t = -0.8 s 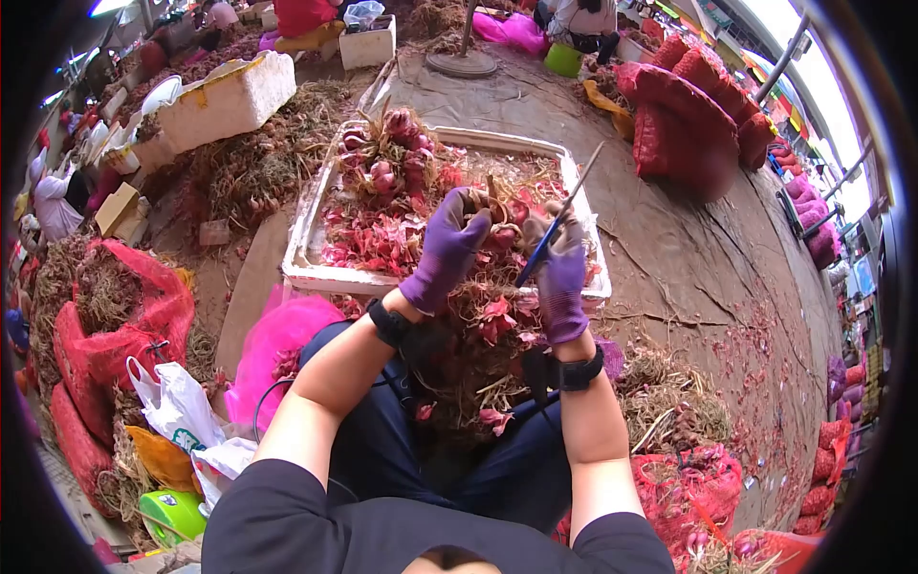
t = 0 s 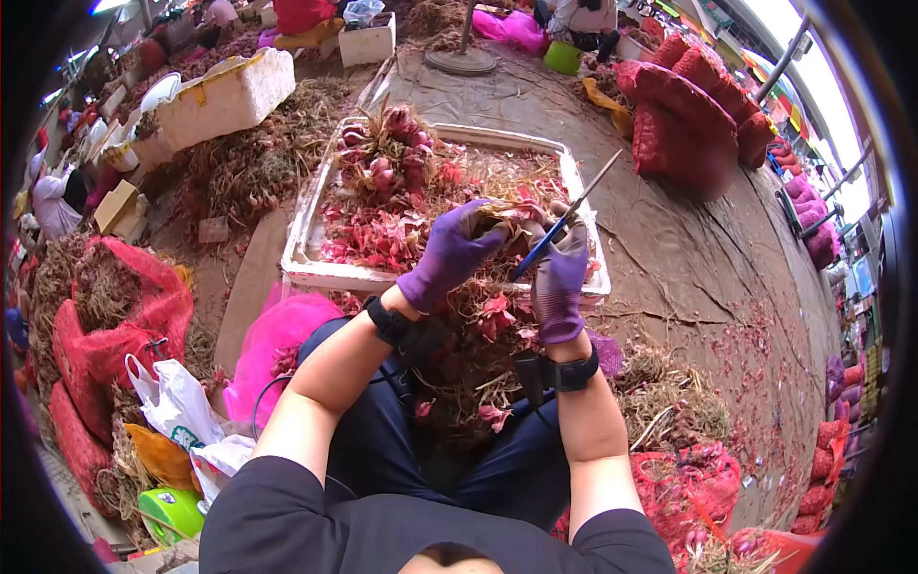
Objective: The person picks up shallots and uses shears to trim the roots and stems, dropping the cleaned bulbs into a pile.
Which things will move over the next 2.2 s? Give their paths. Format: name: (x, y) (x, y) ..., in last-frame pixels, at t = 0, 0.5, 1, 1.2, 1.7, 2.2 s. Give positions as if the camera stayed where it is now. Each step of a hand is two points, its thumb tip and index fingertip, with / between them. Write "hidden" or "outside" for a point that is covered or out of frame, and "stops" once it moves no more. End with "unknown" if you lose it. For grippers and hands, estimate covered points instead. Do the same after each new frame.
blue-handled shears: (568, 215) (568, 217) (549, 223) (549, 231) (567, 220) (545, 215)
left hand: (505, 230)/(510, 216) (497, 229)/(507, 218) (498, 232)/(494, 225) (499, 239)/(499, 230) (463, 191)/(465, 171) (513, 240)/(515, 210)
right hand: (532, 221)/(553, 206) (534, 222)/(553, 208) (525, 231)/(528, 214) (533, 240)/(528, 234) (547, 222)/(550, 214) (525, 244)/(536, 206)

